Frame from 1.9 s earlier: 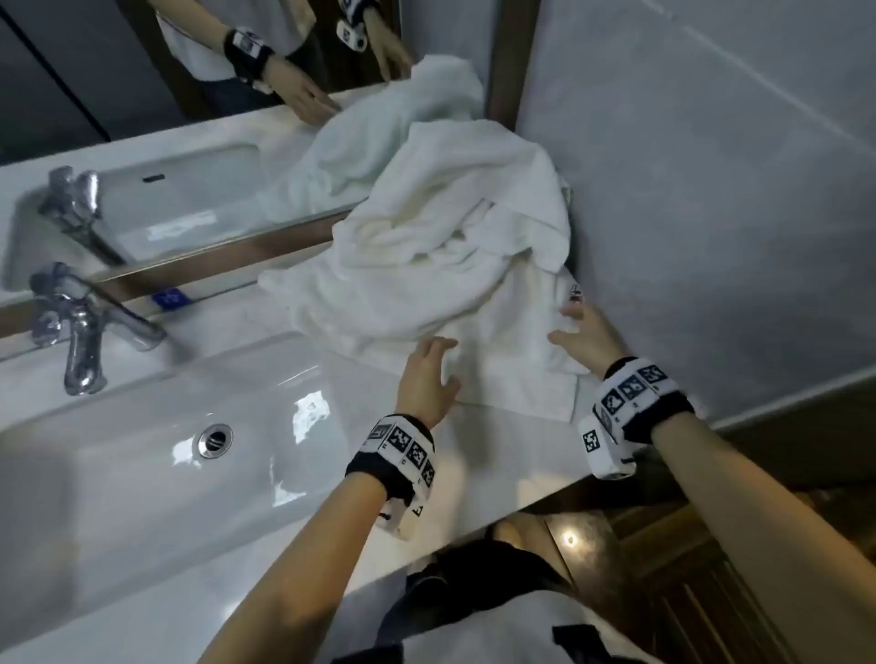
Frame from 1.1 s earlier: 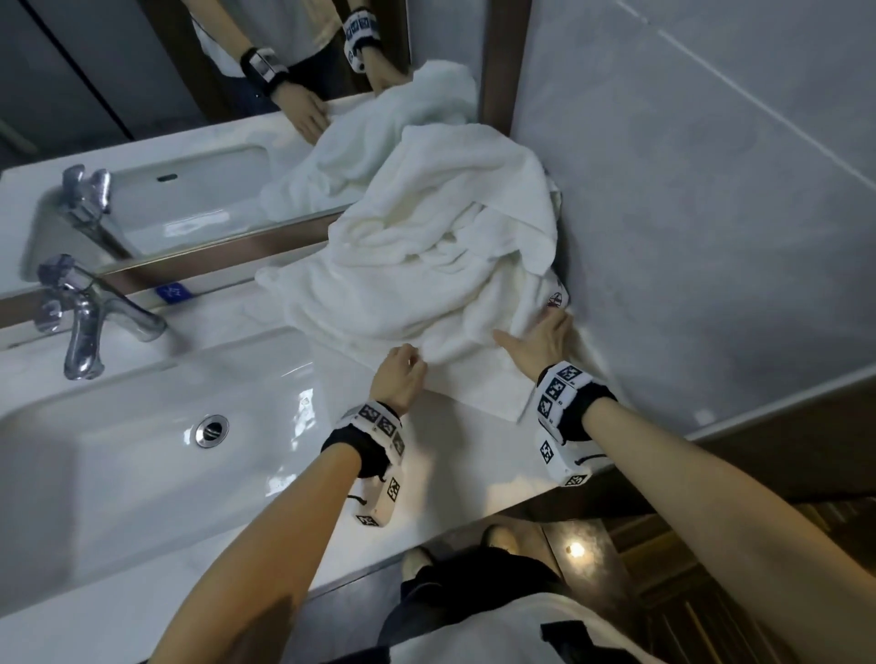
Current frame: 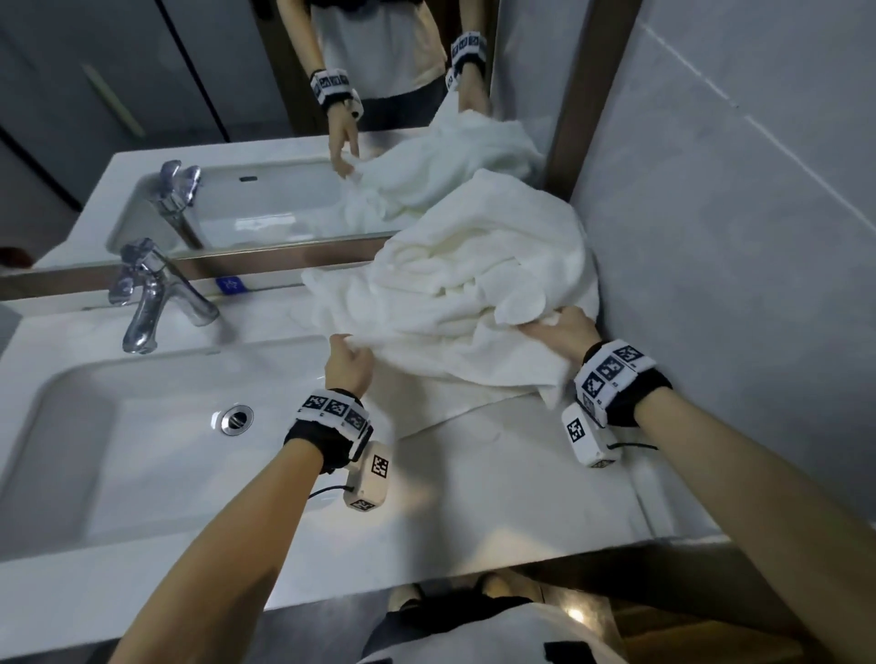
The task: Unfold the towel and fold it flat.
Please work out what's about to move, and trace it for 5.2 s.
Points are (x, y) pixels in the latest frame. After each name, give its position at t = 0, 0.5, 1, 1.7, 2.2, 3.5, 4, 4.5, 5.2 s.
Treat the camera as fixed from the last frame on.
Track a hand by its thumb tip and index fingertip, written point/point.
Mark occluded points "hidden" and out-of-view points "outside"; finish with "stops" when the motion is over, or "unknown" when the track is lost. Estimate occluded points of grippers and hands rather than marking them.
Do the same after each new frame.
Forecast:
white hand towel: (465, 301) (464, 326) (457, 287) (445, 295) (477, 276) (440, 291) (444, 202) (444, 346) (330, 244)
white towel with round logo: (445, 397) (445, 397) (445, 397) (445, 397) (445, 397) (445, 397) (445, 397) (445, 397) (497, 279)
left hand: (365, 349)/(351, 342) (388, 369)/(372, 383) (347, 369)/(338, 367) (344, 372)/(315, 392) (406, 362)/(356, 308) (376, 326)/(348, 320) (396, 283)/(390, 262) (424, 357)/(396, 309) (255, 193)/(262, 182)
right hand: (514, 322)/(543, 325) (526, 353)/(535, 368) (578, 189)/(569, 198) (511, 261)/(546, 248) (510, 232)/(521, 226) (474, 221)/(475, 231) (514, 4)/outside (452, 300)/(451, 296) (470, 375)/(488, 282)

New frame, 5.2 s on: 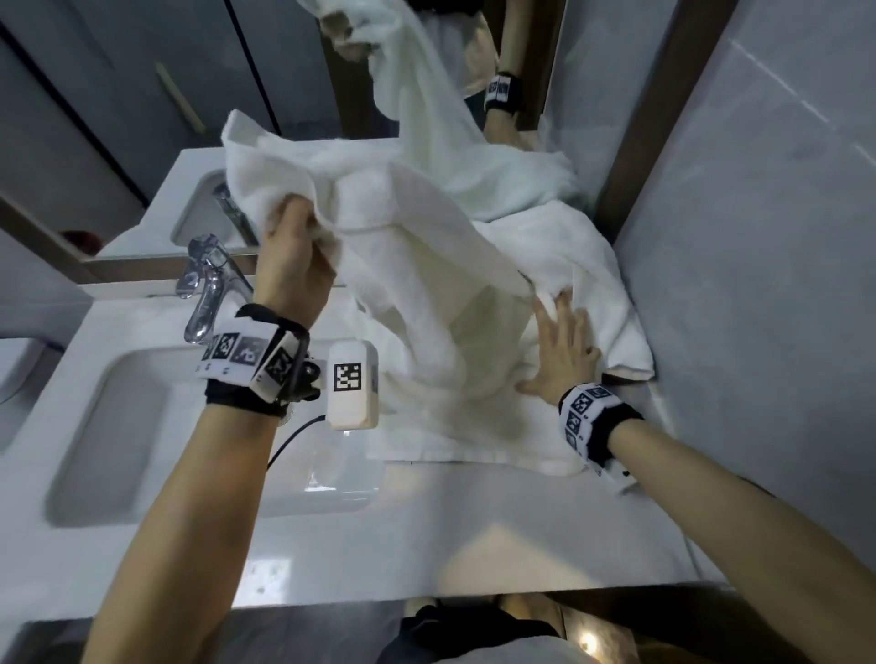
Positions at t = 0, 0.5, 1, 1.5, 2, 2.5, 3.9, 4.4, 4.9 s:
white hand towel: (390, 253) (334, 218) (361, 241) (387, 309) (426, 308) (490, 355) (505, 424) (505, 430) (510, 437)
white towel with round logo: (561, 301) (540, 284) (538, 262) (550, 264) (544, 277) stops
left hand: (327, 202)/(335, 192) (219, 158)/(263, 155) (268, 190)/(301, 173) (336, 253)/(362, 252) (350, 270)/(374, 276) (451, 336)/(457, 345) (461, 325)/(457, 321) (471, 318)/(472, 317) (488, 331)/(481, 328)
right hand: (514, 391)/(540, 297) (557, 271)/(571, 251) (549, 281)/(579, 247) (518, 305)/(506, 281) (529, 160)/(514, 151) (564, 261)/(550, 253) (604, 391)/(614, 375) (591, 407)/(608, 408) (608, 412)/(614, 402)

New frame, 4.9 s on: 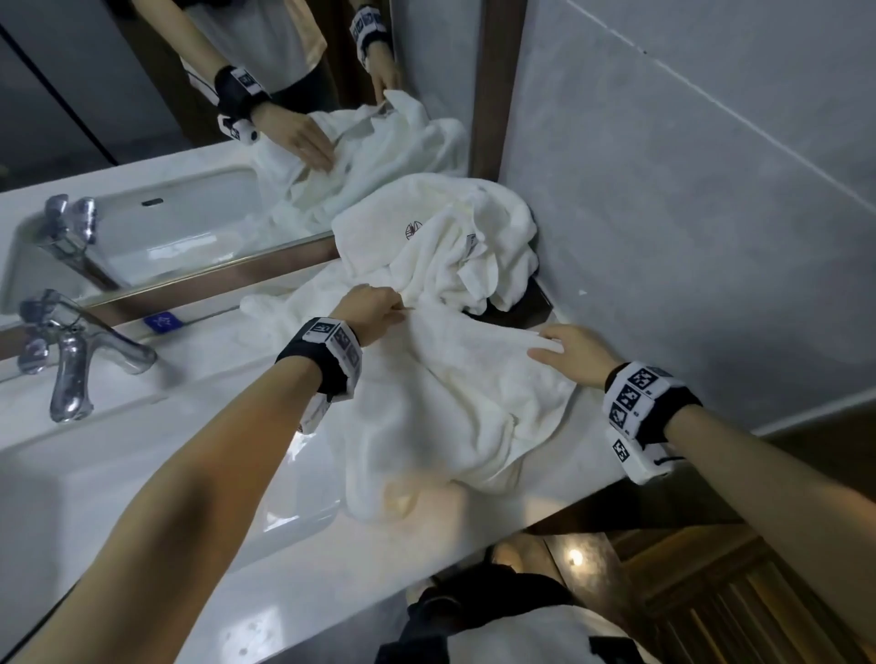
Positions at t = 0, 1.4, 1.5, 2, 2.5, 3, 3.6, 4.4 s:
white hand towel: (452, 404) (445, 428) (448, 421) (426, 399) (431, 366) (454, 369) (452, 439) (476, 423)
left hand: (401, 310)/(394, 309) (311, 389)/(314, 390) (310, 380)/(308, 383) (273, 375)/(268, 374) (199, 331)/(213, 346) (190, 328)/(196, 325) (301, 402)/(312, 393) (432, 384)/(418, 390)
right hand: (530, 351)/(533, 341) (527, 359)/(534, 363) (531, 348)/(537, 346) (539, 261)/(540, 251) (580, 188)/(589, 173) (611, 188)/(627, 164) (524, 313)/(517, 308) (532, 289)/(519, 281)

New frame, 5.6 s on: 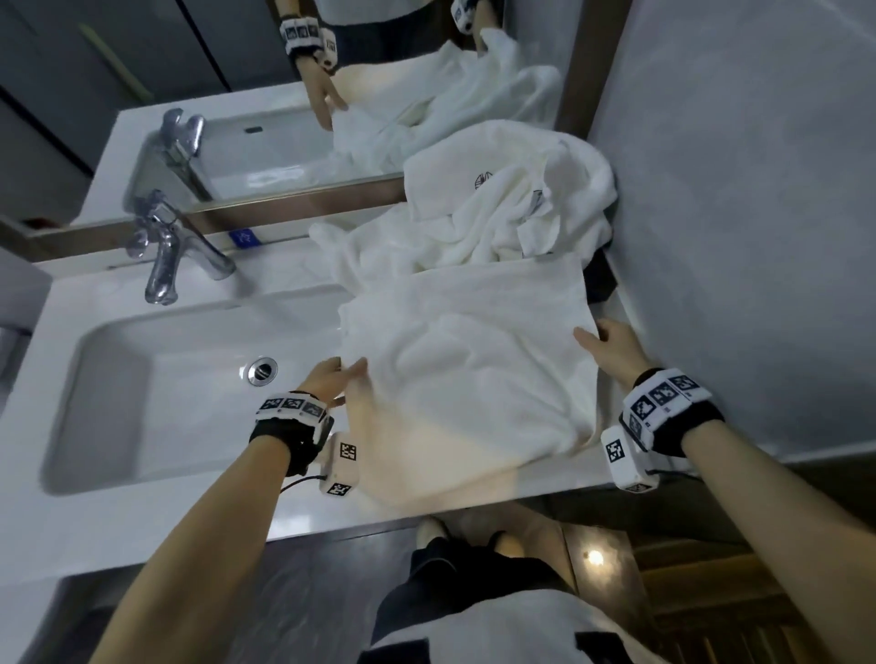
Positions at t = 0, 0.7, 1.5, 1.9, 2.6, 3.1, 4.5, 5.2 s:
white hand towel: (469, 376) (474, 375) (474, 378) (473, 378) (471, 380) (470, 385) (468, 421) (463, 429)
left hand: (365, 357)/(361, 373) (371, 356)/(369, 369) (362, 359)/(344, 356) (343, 351)/(341, 374) (361, 391)/(355, 403) (315, 377)/(324, 391) (347, 445)/(325, 451) (329, 496)/(316, 502)
right hand: (574, 329)/(574, 333) (579, 339)/(583, 353) (581, 325)/(577, 328) (591, 316)/(584, 314) (595, 366)/(595, 370) (613, 346)/(600, 343) (620, 439)/(629, 472) (603, 501)/(607, 475)

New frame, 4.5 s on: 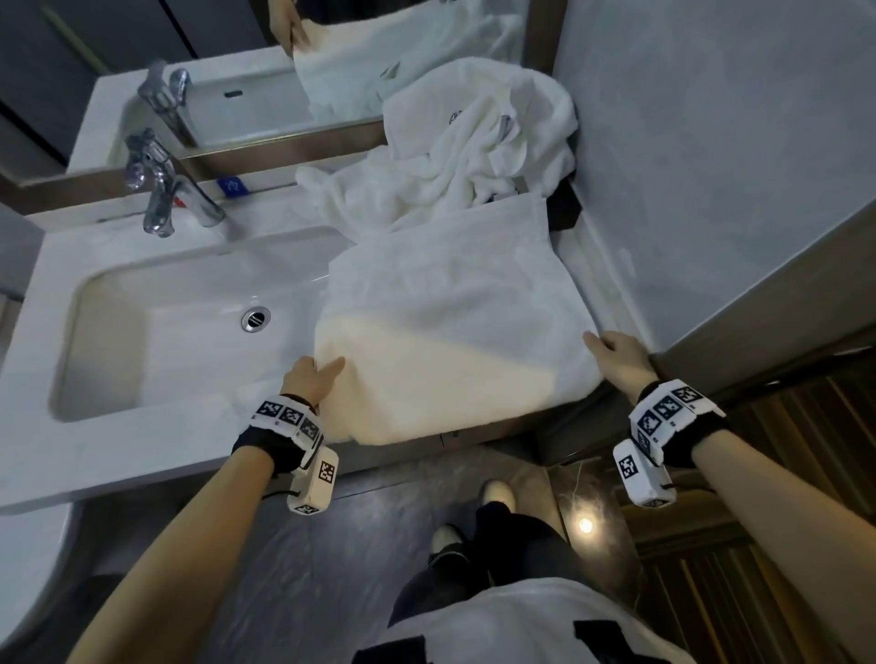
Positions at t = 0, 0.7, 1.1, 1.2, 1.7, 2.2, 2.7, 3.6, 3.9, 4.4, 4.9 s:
white hand towel: (452, 329) (447, 334) (451, 336) (452, 336) (447, 328) (441, 309) (440, 279) (448, 283) (436, 234) (457, 303) (459, 312)
left hand: (342, 359)/(322, 370) (328, 403)/(316, 409) (327, 405)/(316, 412) (329, 407)/(317, 413) (303, 394)/(316, 385) (307, 380)/(309, 369) (303, 256)/(301, 269) (334, 242)/(335, 261) (307, 211)/(301, 210) (343, 362)/(343, 348) (355, 345)/(329, 345)
right hand: (586, 333)/(594, 360) (572, 385)/(577, 367) (586, 406)/(595, 402) (589, 396)/(596, 398) (593, 383)/(592, 360) (585, 314)/(584, 322) (558, 220)/(552, 227) (524, 227)/(529, 225) (544, 191)/(552, 183) (602, 300)/(571, 296) (588, 306)/(600, 296)

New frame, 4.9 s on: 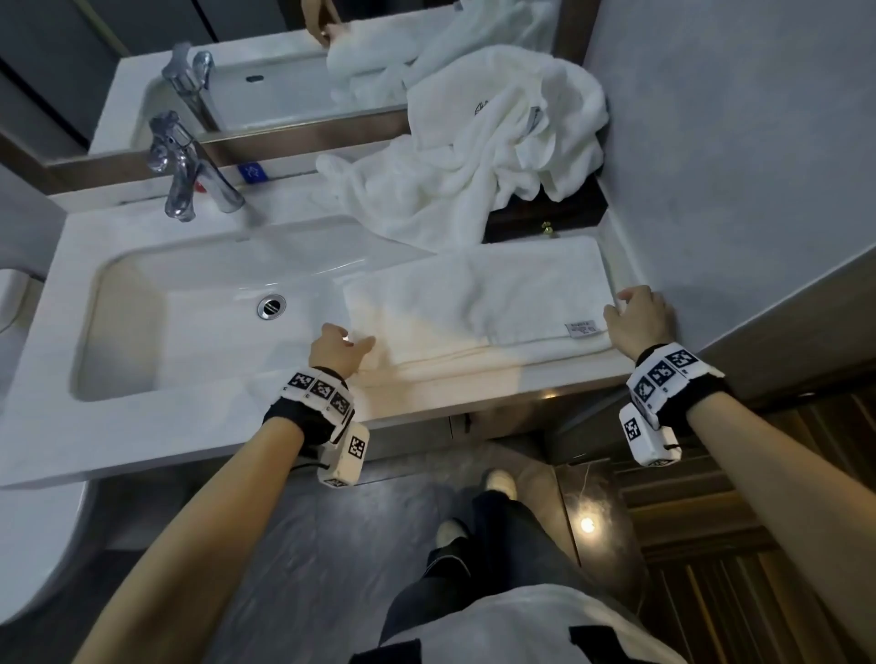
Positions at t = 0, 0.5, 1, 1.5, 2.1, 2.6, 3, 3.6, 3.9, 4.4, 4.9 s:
white hand towel: (479, 308) (480, 301) (483, 302) (490, 305) (482, 313) (486, 312) (485, 312) (523, 288) (497, 302) (448, 310) (443, 307)
left hand: (372, 337)/(346, 336) (385, 338)/(374, 349) (382, 344)/(376, 354) (378, 348)/(377, 345) (376, 346)/(350, 334) (382, 340)/(361, 296) (437, 354)/(411, 286) (538, 349)/(513, 272) (458, 340)/(450, 280) (388, 307)/(366, 275) (364, 310)/(379, 320)
right hand: (613, 307)/(625, 297) (601, 305)/(621, 298) (588, 296)/(589, 303) (624, 258)/(616, 292) (603, 304)/(611, 317) (599, 318)/(623, 298) (586, 315)/(603, 315) (607, 256)/(602, 231) (566, 244)/(572, 214) (439, 278)/(435, 230) (387, 337)/(381, 296)

